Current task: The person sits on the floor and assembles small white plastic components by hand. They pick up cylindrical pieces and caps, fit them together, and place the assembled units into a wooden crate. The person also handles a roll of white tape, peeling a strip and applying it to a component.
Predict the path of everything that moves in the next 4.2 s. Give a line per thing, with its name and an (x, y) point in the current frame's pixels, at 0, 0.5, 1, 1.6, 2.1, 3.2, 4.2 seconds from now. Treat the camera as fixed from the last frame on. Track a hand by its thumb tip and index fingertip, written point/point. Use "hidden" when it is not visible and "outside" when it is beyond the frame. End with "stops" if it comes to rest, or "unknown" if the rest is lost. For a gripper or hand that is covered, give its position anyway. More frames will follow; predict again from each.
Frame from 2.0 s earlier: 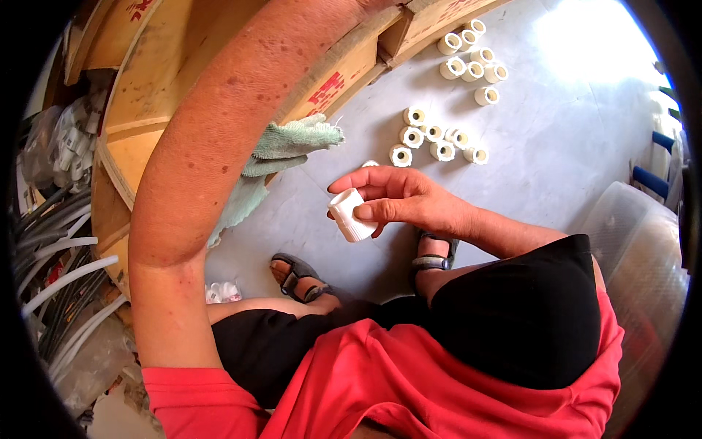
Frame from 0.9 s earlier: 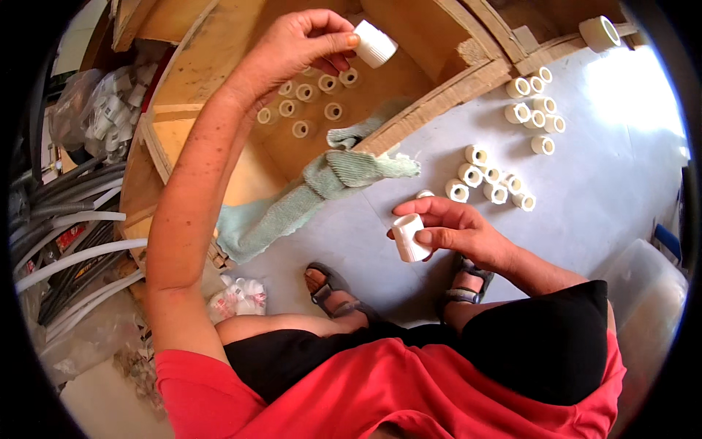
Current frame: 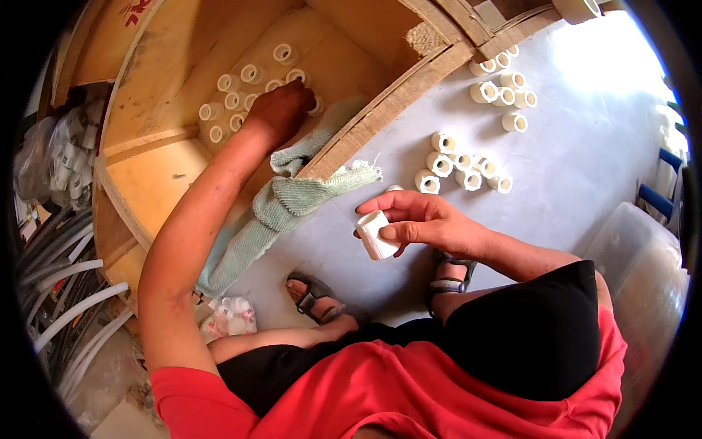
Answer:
white plastic pipe fitting: (376, 235) (385, 239) (399, 244) (396, 252) (375, 253) (368, 234) (406, 281)
white plastic pipe fitting: (577, 9) (577, 9) (579, 4) (486, 1) (302, 67) hidden hidden
left hand: (303, 111)/(306, 103) (315, 28)/(314, 22) (572, 9)/outside outside (268, 76)/(272, 71) (249, 115)/(246, 110) (408, 303)/(423, 262)
right hand: (386, 234)/(363, 213) (394, 240)/(369, 216) (410, 245)/(383, 219) (408, 252)/(380, 229) (385, 253)/(363, 229) (378, 235)/(359, 210) (406, 290)/(415, 260)

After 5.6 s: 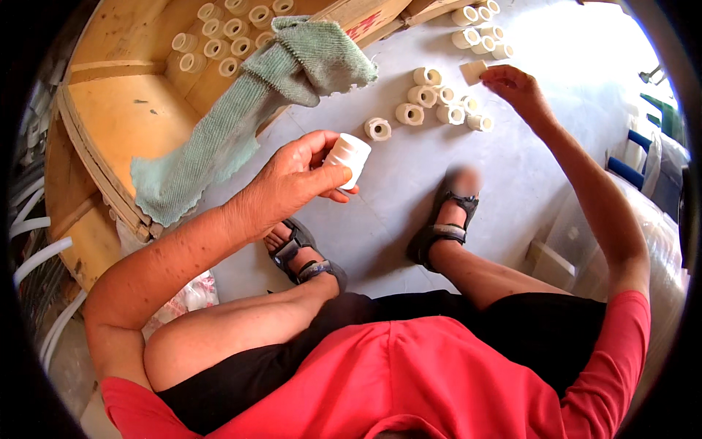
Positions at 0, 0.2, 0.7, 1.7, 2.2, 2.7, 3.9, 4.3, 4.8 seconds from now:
white plastic pipe fitting: (347, 160) (352, 149) (350, 158) (345, 174) (334, 195) (319, 197) (342, 204) (346, 195) (350, 194)
white plastic pipe fitting: (474, 72) (423, 121) (393, 172) (377, 152) outside outside outside stops
white plastic pipe fitting: (502, 50) (502, 50) (502, 50) (502, 50) (502, 50) (502, 50) (502, 50) (500, 52) (487, 74)
left hand: (353, 167)/(358, 152) (358, 156)/(364, 141) (356, 165)/(367, 152) (355, 189)/(359, 182) (342, 214)/(346, 201) (324, 215)/(332, 197) (348, 223)/(351, 201) (352, 214)/(355, 195) (357, 212)/(359, 194)
right hand: (489, 85)/(485, 79) (450, 129)/(447, 113) (427, 172)/(411, 146) (419, 131)/(375, 80) outside outside (524, 50)/(515, 43) (515, 62)/(503, 54) (501, 75)/(497, 71)

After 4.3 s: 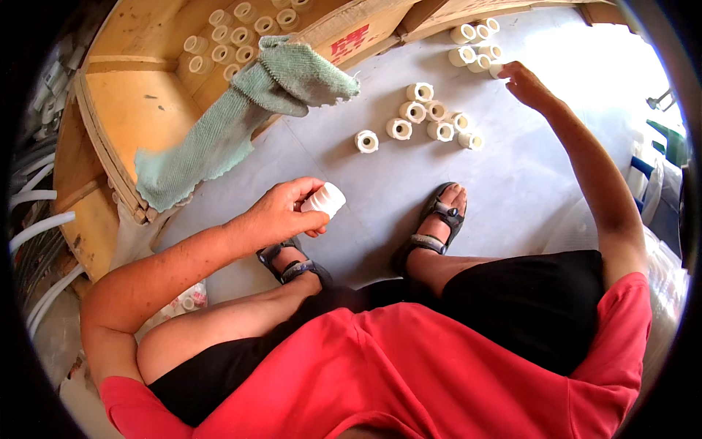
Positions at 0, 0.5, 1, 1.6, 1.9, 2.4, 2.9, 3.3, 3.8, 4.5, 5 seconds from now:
white plastic pipe fitting: (325, 201) (329, 200) (327, 204) (323, 202) (319, 202) (298, 208) (296, 205) (308, 204) (327, 204) stops
white plastic pipe fitting: (498, 70) (480, 92) (404, 124) (333, 90) (235, 10) (263, 1) (277, 5) (267, 9) stops
left hand: (327, 219)/(335, 201) (333, 217)/(338, 201) (330, 220)/(337, 201) (327, 219)/(332, 198) (320, 220)/(325, 202) (301, 223)/(307, 205) (298, 220)/(305, 202) (312, 220)/(318, 201) (327, 225)/(330, 205) (331, 223)/(336, 205) (335, 223)/(339, 206)
right hand: (512, 82)/(501, 73) (495, 93)/(491, 90) (435, 122)/(429, 107) (388, 68)/(362, 45) outside outside outside/(275, 1) outside (485, 6)/(471, 7) (498, 58)/(492, 50) (502, 61)/(502, 56)

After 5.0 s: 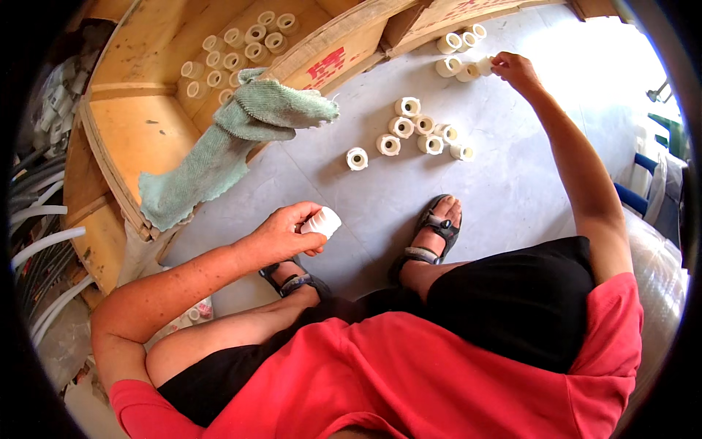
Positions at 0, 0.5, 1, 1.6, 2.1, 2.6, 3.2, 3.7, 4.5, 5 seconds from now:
white plastic pipe fitting: (321, 224) (313, 210) (308, 189) (309, 199) (314, 227) (299, 227) (299, 220) (301, 214) (301, 213) (317, 216)
white plastic pipe fitting: (486, 66) (447, 94) (355, 167) (328, 199) (168, 48) (229, 14) (262, 9) (257, 15) hidden hidden
left hand: (324, 240)/(330, 223) (325, 230)/(325, 214) (339, 202)/(342, 175) (341, 211)/(347, 197) (338, 246)/(337, 237) (319, 244)/(321, 233) (313, 237)/(316, 228) (316, 232)/(318, 224) (318, 229)/(320, 219) (339, 236)/(337, 226)
right hand: (492, 67)/(493, 62) (471, 93)/(464, 90) (411, 149)/(394, 141) (385, 188)/(372, 178) (206, 5)/outside (240, 4)/outside (268, 8)/outside (273, 22)/(273, 16) (231, 10)/(243, 1) (450, 17)/(441, 13)

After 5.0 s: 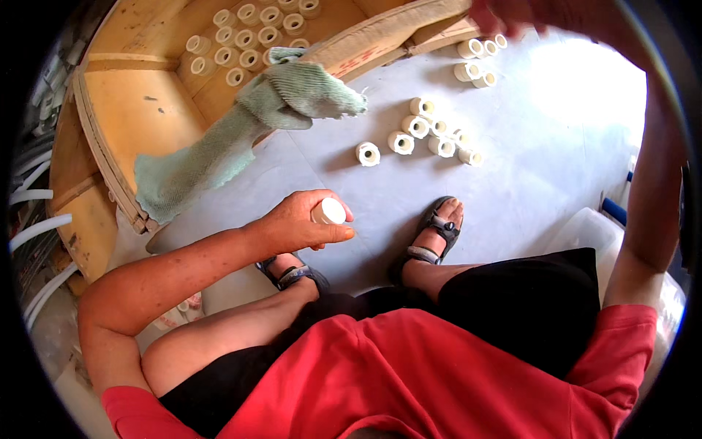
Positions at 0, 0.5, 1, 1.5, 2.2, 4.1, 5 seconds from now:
white plastic pipe fitting: (328, 213) (328, 217) (328, 215) (325, 220) (326, 221) (317, 222) (344, 212)
white plastic pipe fitting: (484, 79) (484, 79) (465, 101) (427, 116) hidden hidden hidden
left hand: (352, 235)/(347, 223) (352, 238)/(347, 226) (352, 237)/(346, 226) (349, 241)/(344, 228) (345, 246)/(337, 233) (339, 243)/(333, 230) (370, 232)/(359, 223)
right hand: (510, 38)/(498, 31) (484, 87)/(485, 61) (473, 111)/(465, 89) (444, 130)/(415, 92) outside unknown

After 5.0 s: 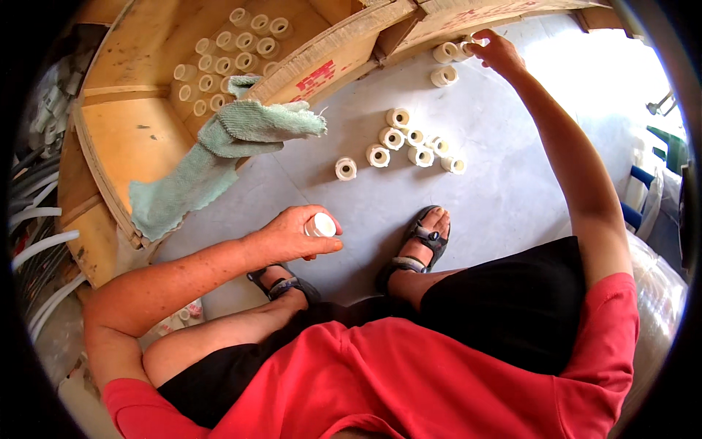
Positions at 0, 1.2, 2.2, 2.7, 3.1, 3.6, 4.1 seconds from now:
white plastic pipe fitting: (319, 226) (310, 229) (298, 228) (287, 212) (285, 215) (305, 234) (285, 240)
pair of white plastic pipe fittings: (469, 47) (408, 122) (378, 152) (359, 183) (359, 182) (254, 13) outside
left hand: (343, 245)/(335, 237) (332, 251)/(328, 238) (328, 250)/(330, 214) (321, 221)/(330, 188) (320, 221)/(329, 201) (330, 252)/(335, 237) (305, 259)/(312, 243)
right hand: (469, 45)/(476, 42) (420, 114)/(402, 108) (386, 150)/(367, 140) (365, 185)/(343, 175) (366, 179)/(341, 167) outside outside

